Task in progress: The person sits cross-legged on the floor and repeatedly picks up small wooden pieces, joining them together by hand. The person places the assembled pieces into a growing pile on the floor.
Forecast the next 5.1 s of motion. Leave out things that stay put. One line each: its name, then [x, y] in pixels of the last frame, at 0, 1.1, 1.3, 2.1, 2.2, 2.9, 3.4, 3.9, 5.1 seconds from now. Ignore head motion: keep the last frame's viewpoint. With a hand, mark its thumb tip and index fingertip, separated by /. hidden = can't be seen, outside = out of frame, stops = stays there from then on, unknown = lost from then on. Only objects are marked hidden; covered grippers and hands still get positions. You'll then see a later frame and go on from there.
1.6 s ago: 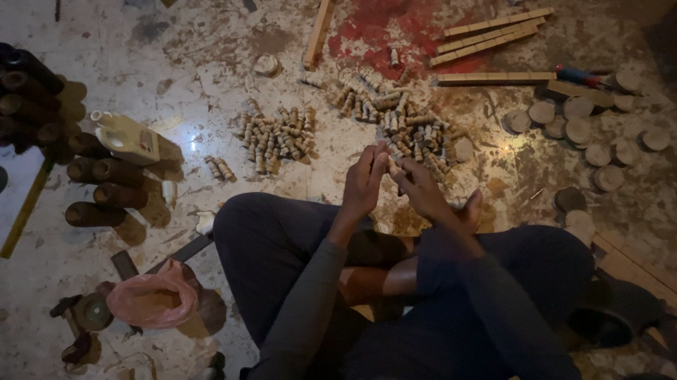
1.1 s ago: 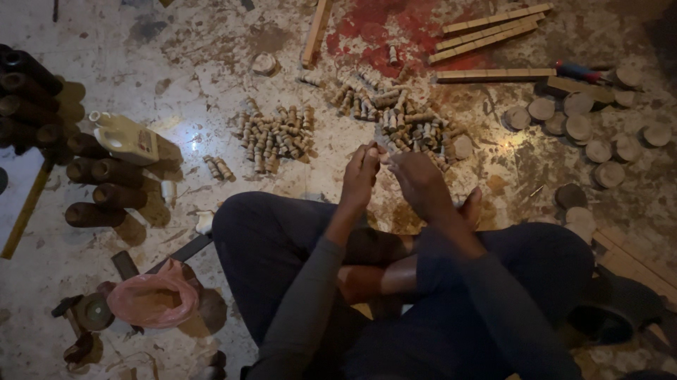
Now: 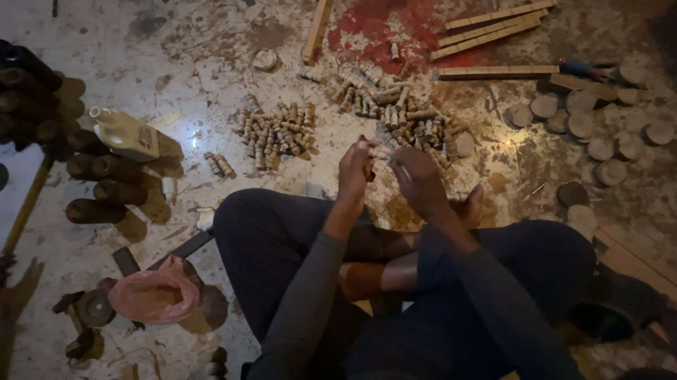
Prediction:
small turned wooden piece: [382, 155] [391, 154] [395, 156] [403, 151] [405, 154] [335, 141] [316, 134] stops
small turned wooden piece: hidden hidden hidden hidden hidden hidden [398, 145] [399, 152] [397, 159]
small brown sandpaper scrap: [367, 147] [376, 143] [381, 146] [387, 150] [389, 152] [328, 152] [369, 156] [365, 155] [388, 158]
left hand: [361, 142]/[377, 148] [379, 144]/[387, 147] [385, 151]/[388, 143] [390, 154]/[393, 146] [399, 161]/[398, 155] [338, 136]/[336, 127] [377, 151]/[375, 141] [360, 138]/[365, 137] [390, 157]/[395, 146]
right hand: [393, 164]/[395, 155] [402, 157]/[401, 165] [408, 153]/[405, 170] [416, 148]/[418, 158] [412, 150]/[415, 157] [416, 147]/[420, 148] [398, 165]/[391, 147] [386, 149]/[389, 137] [390, 154]/[400, 145]

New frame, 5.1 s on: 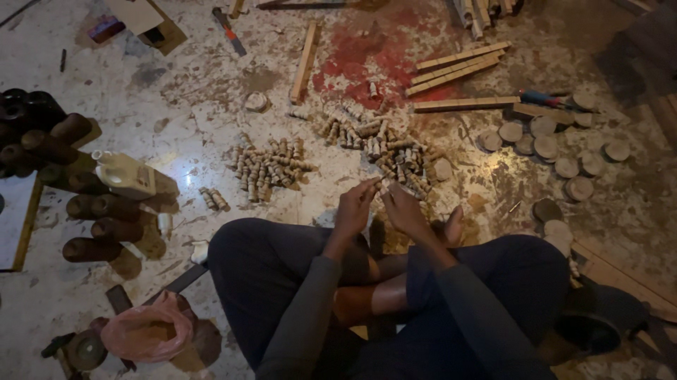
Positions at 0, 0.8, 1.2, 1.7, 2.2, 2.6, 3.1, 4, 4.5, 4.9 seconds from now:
small brown sandpaper scrap: [373, 185] [372, 178] [372, 180] [368, 174] [371, 178] [364, 174] [358, 176] [362, 173] [353, 174] [360, 175]
left hand: [375, 184]/[380, 174] [375, 182]/[376, 169] [374, 182]/[378, 183] [369, 178]/[374, 173] [373, 180]/[378, 183] [363, 174]/[370, 169] [354, 169]/[365, 172] [361, 176]/[366, 169] [351, 172]/[359, 171] [358, 177]/[364, 172]
right hand: [375, 181]/[384, 172] [379, 180]/[370, 188] [372, 182]/[367, 190] [387, 181]/[378, 193] [387, 184]/[382, 188] [378, 183]/[381, 183] [369, 192]/[374, 186] [379, 185]/[382, 199] [369, 193]/[373, 187] [372, 189]/[378, 186]

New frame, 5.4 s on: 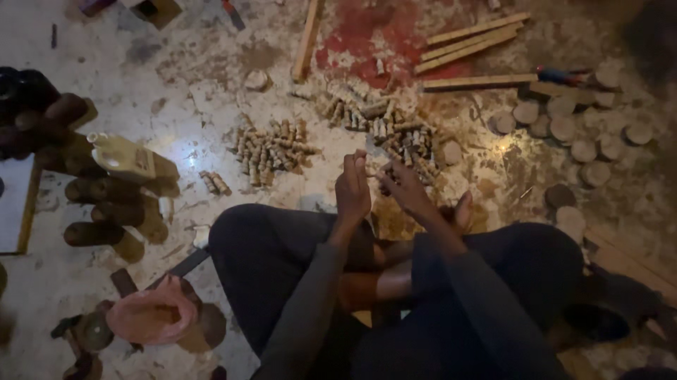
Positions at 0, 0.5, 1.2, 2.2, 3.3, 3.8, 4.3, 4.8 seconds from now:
small turned wooden piece: [378, 171] [383, 170] [383, 171] [380, 169] [388, 168] [389, 167] [390, 172] [393, 166]
small brown sandpaper scrap: [361, 157] [370, 161] [364, 163] [369, 162] [375, 165] [381, 164] [373, 158] [384, 162]
left hand: [361, 158]/[364, 149] [368, 161]/[376, 154] [364, 161]/[368, 163] [371, 160]/[372, 155] [373, 160]/[374, 164] [384, 167]/[386, 156] [365, 154]/[374, 155] [381, 166]/[384, 158]
right hand: [375, 172]/[375, 168] [381, 164]/[382, 161] [383, 164]/[384, 150] [377, 172]/[378, 164] [390, 166]/[390, 168] [389, 160]/[386, 156] [396, 164]/[392, 178] [401, 163]/[395, 176]

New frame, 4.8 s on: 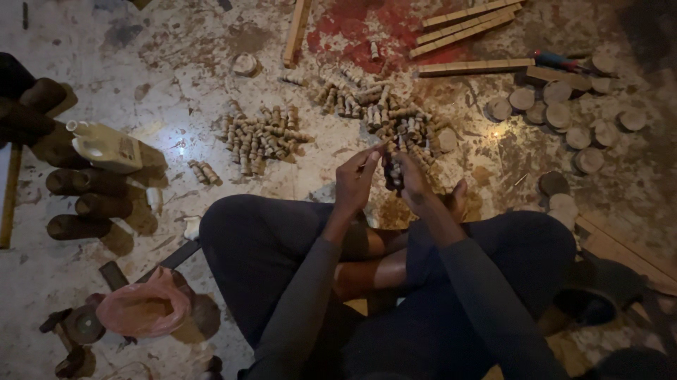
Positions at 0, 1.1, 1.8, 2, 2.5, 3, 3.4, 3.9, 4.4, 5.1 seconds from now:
small turned wooden piece: [387, 154] [377, 155] [379, 150] [380, 154] [374, 160] [376, 165] [370, 165] [367, 169] stops
small brown sandpaper scrap: [379, 150] [370, 153] [374, 146] [373, 148] [368, 155] [369, 153] [363, 152] [356, 151] stops
left hand: [376, 154]/[378, 146] [370, 150]/[382, 153] [369, 149]/[382, 137] [376, 154]/[380, 139] [367, 151]/[375, 156] [369, 151]/[375, 151] [360, 149]/[373, 154] [348, 147]/[363, 148] [346, 146]/[359, 147] [348, 146]/[358, 144]
right hand: [396, 150]/[390, 164] [380, 166]/[383, 172] [374, 148]/[374, 159] [379, 151]/[363, 146] [370, 167]/[367, 159] [378, 155]/[373, 177] [368, 168]/[373, 162] [363, 173]/[371, 167] [360, 173]/[368, 165] [365, 166]/[362, 176]

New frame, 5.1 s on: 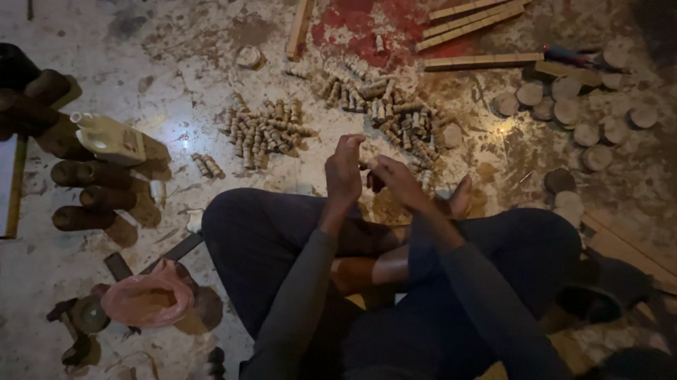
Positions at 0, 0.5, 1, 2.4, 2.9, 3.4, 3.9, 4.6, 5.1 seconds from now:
small turned wooden piece: [367, 166] [368, 166] [372, 171] [372, 157] [384, 149] [378, 147] [377, 150] [377, 161] [378, 163]
left hand: [351, 140]/[361, 139] [349, 142]/[363, 146] [353, 146]/[367, 152] [345, 139]/[357, 140] [352, 140]/[360, 147] [366, 144]/[371, 130] [361, 142]/[373, 134] [362, 144]/[373, 149] [358, 142]/[373, 146]
right hand: [369, 161]/[365, 171] [369, 172]/[372, 165] [370, 175]/[370, 167] [375, 157]/[373, 163] [386, 149]/[383, 147] [382, 152]/[382, 148] [379, 156]/[377, 161] [379, 166]/[381, 156] [377, 163]/[379, 159]

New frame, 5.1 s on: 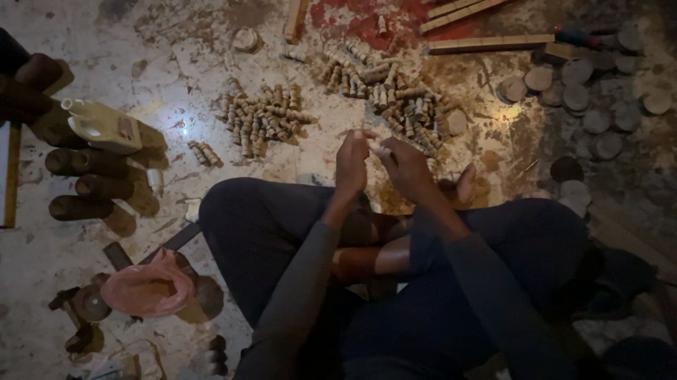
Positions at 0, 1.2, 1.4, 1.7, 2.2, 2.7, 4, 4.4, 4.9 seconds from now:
small turned wooden piece: [380, 151] [377, 146] [380, 140] [378, 136] [379, 139] [378, 140] [379, 142] [383, 141] [380, 147]
right hand: [379, 151]/[381, 146] [377, 149]/[377, 149] [380, 145]/[376, 153] [378, 139]/[378, 154] [386, 145]/[381, 150] [385, 144]/[387, 134] [381, 149]/[384, 141] [383, 148]/[385, 134] [390, 141]/[377, 143]

